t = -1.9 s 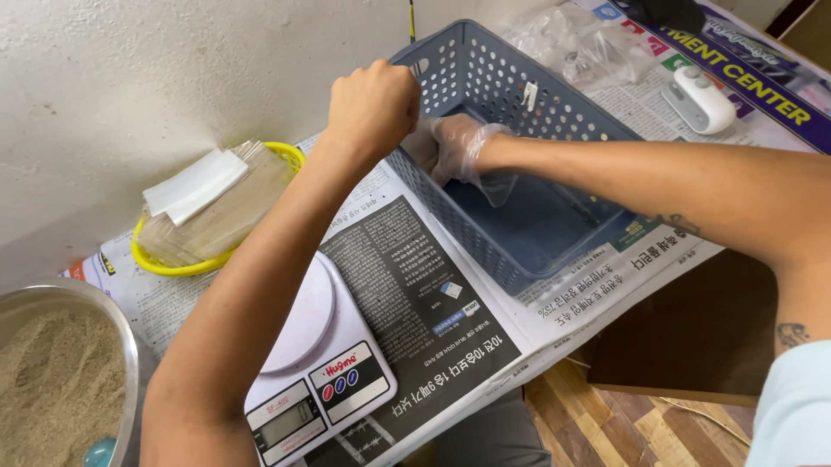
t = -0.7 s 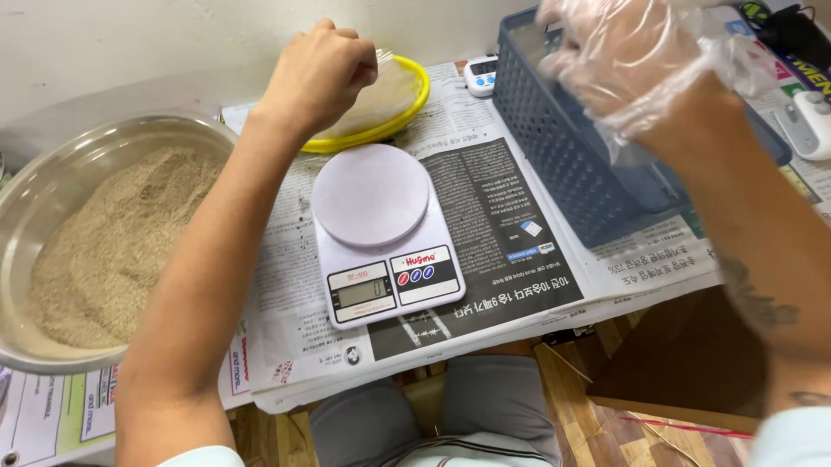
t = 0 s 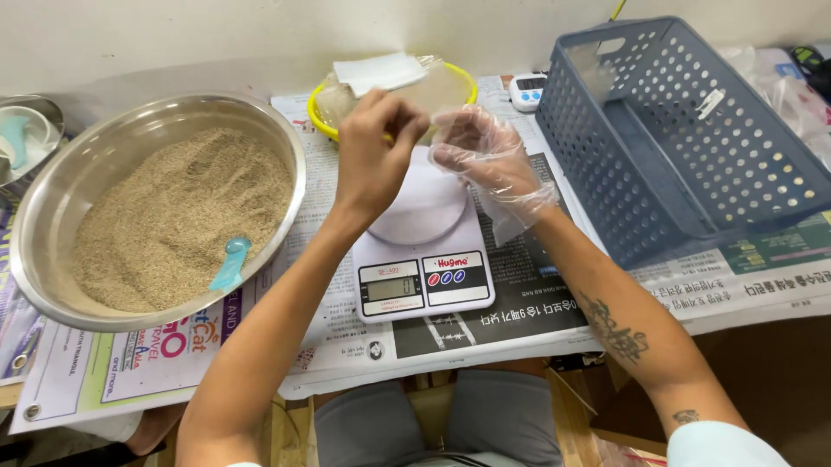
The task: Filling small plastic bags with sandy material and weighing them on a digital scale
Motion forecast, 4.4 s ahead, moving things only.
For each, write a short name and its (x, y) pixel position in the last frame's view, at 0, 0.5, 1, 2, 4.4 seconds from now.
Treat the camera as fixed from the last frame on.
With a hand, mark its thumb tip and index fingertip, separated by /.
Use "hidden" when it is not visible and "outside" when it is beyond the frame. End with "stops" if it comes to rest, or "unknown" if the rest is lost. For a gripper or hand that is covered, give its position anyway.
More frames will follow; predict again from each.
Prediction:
teal plastic measuring spoon: (231, 265) (231, 265) (231, 265) (231, 265) (274, 202)
small clear plastic bag: (422, 132) (407, 172) (408, 179) (390, 182) (60, 169)
left hand: (425, 119)/(419, 131) (404, 165)/(397, 170) (402, 168)/(398, 184) (411, 179)/(396, 169) (67, 163)/(46, 160)
right hand: (433, 156)/(437, 122) (407, 161)/(421, 131) (415, 158)/(424, 127) (404, 178)/(402, 150) (233, 147)/(247, 135)

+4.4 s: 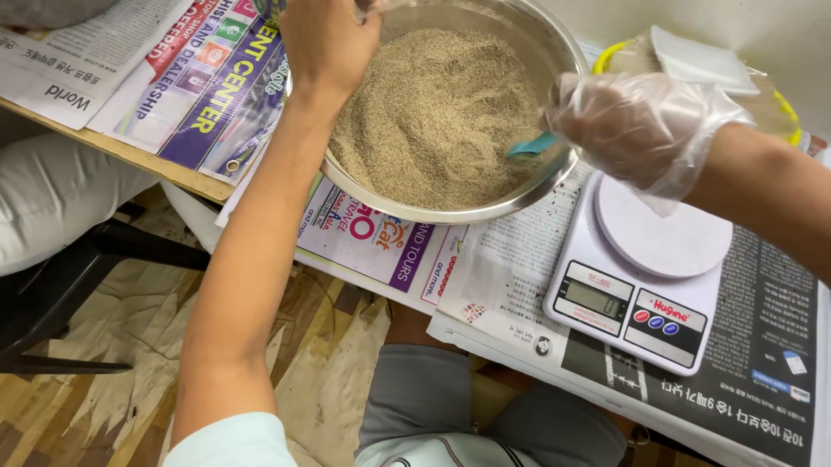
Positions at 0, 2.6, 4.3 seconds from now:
teal plastic measuring spoon: (532, 147) (393, 54) (455, 143)
small clear plastic bag: (369, 8) outside outside
left hand: (375, 4)/outside outside outside/(370, 4)
right hand: (569, 76)/(617, 75) (400, 26)/(392, 44) (482, 113)/(502, 131)

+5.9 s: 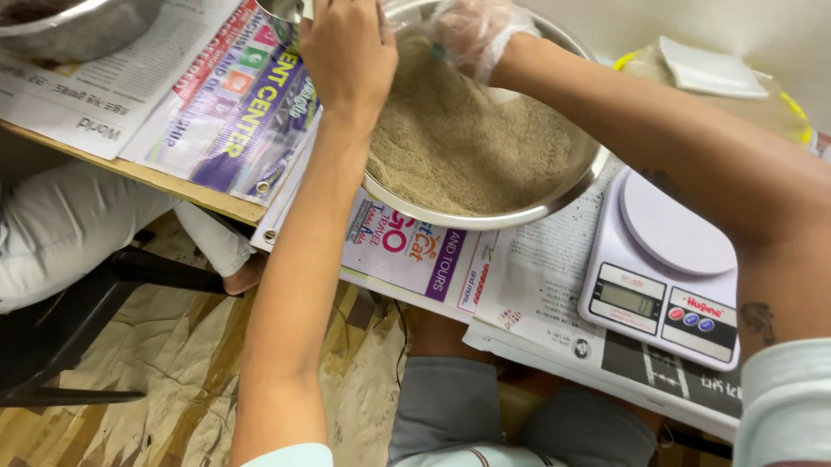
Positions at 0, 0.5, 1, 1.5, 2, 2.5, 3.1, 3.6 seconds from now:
teal plastic measuring spoon: (439, 53) (461, 143) (471, 86) (481, 109) (506, 91) (512, 70) (501, 115) (494, 49)
small clear plastic bag: hidden (416, 40) (419, 42) (418, 44) (422, 52) (427, 54) stops
left hand: (377, 24)/(372, 8) (392, 36)/(391, 34) (398, 49)/(402, 21) (392, 54)/(398, 30) (399, 59)/(399, 42) (401, 63)/(404, 56) stops
right hand: (441, 55)/(429, 43) (468, 139)/(503, 118) (491, 61)/(483, 70) (496, 98)/(484, 105) (531, 78)/(527, 80) (544, 57)/(536, 60) (529, 104)/(519, 106) (549, 46)/(538, 45)

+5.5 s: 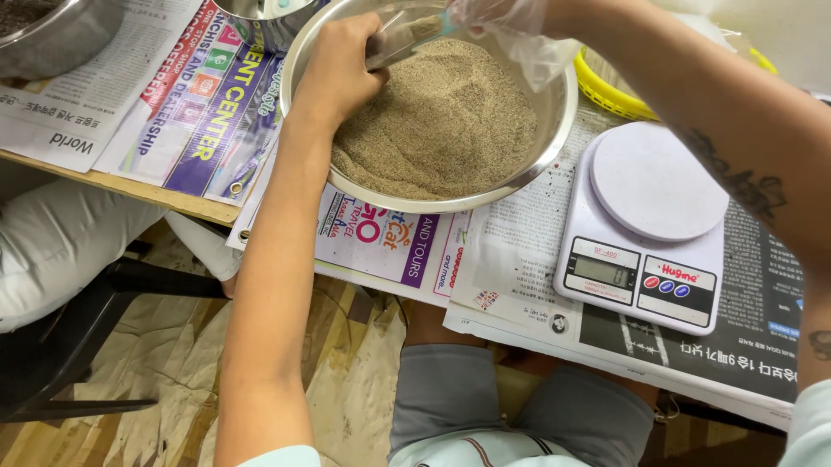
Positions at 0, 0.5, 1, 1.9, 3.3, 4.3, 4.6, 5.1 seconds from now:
teal plastic measuring spoon: hidden hidden (496, 61) (476, 156) stops
small clear plastic bag: (393, 43) (384, 39) (354, 25) (474, 7) (710, 138) (708, 145) (713, 142) (715, 153)
left hand: (372, 70)/(376, 57) (401, 75)/(386, 52) outside/(391, 6) outside (718, 163)/(708, 144) (713, 146)/(710, 140) (714, 165)/(711, 143) (710, 166)/(706, 155)

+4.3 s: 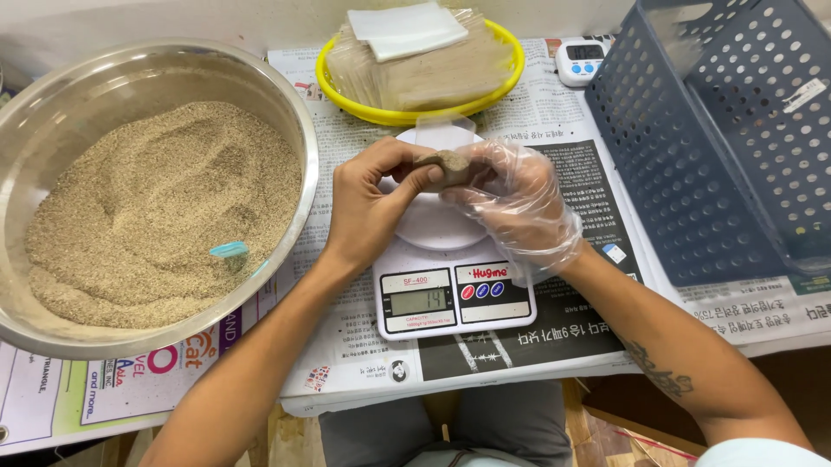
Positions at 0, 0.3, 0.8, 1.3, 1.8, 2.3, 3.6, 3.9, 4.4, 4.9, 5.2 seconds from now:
small clear plastic bag: (447, 162) (450, 159) (454, 170) (457, 158) (458, 158) (467, 168) (454, 151) (450, 156) (457, 170) stops
left hand: (446, 168)/(442, 160) (456, 185)/(445, 162) (455, 184)/(446, 175) (451, 175)/(441, 161) (459, 189)/(441, 184) (469, 200)/(453, 201) (459, 177)/(440, 184) (457, 177)/(439, 184) (458, 179)/(450, 166) (458, 181)/(451, 171) (451, 174)/(445, 157)
right hand: (446, 178)/(450, 154) (456, 164)/(467, 150) (447, 170)/(458, 156) (447, 186)/(458, 162) (446, 185)/(460, 156) (463, 172)/(470, 171) (449, 185)/(456, 169) (456, 184)/(458, 165) (468, 174)/(470, 160) (451, 180)/(457, 155) (451, 185)/(452, 158)

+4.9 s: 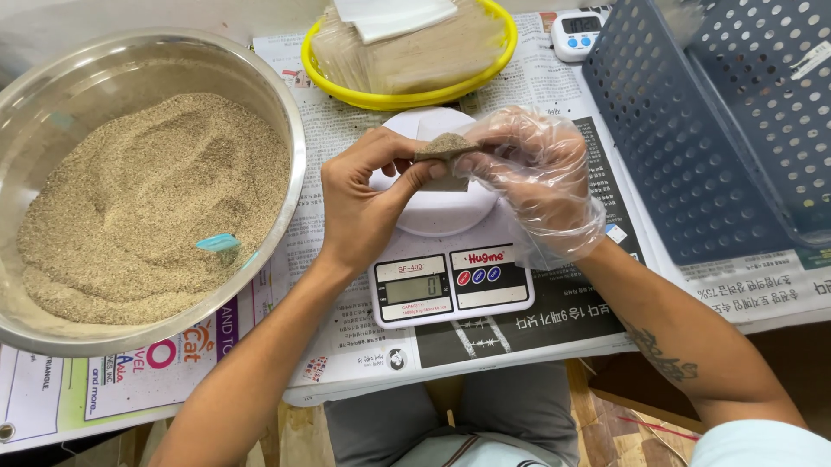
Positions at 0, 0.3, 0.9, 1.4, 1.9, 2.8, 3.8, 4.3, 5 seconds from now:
left hand: (448, 164)/(440, 153) (441, 156)/(433, 139) (441, 160)/(434, 141) (439, 164)/(425, 130) (442, 175)/(425, 132) (439, 192)/(429, 155) (445, 184)/(434, 156) (451, 184)/(433, 155) (438, 179)/(438, 154)
right hand: (442, 163)/(448, 137) (443, 168)/(443, 140) (445, 155)/(451, 138) (438, 166)/(446, 137) (436, 176)/(438, 129) (452, 178)/(449, 142) (450, 165)/(442, 141) stops

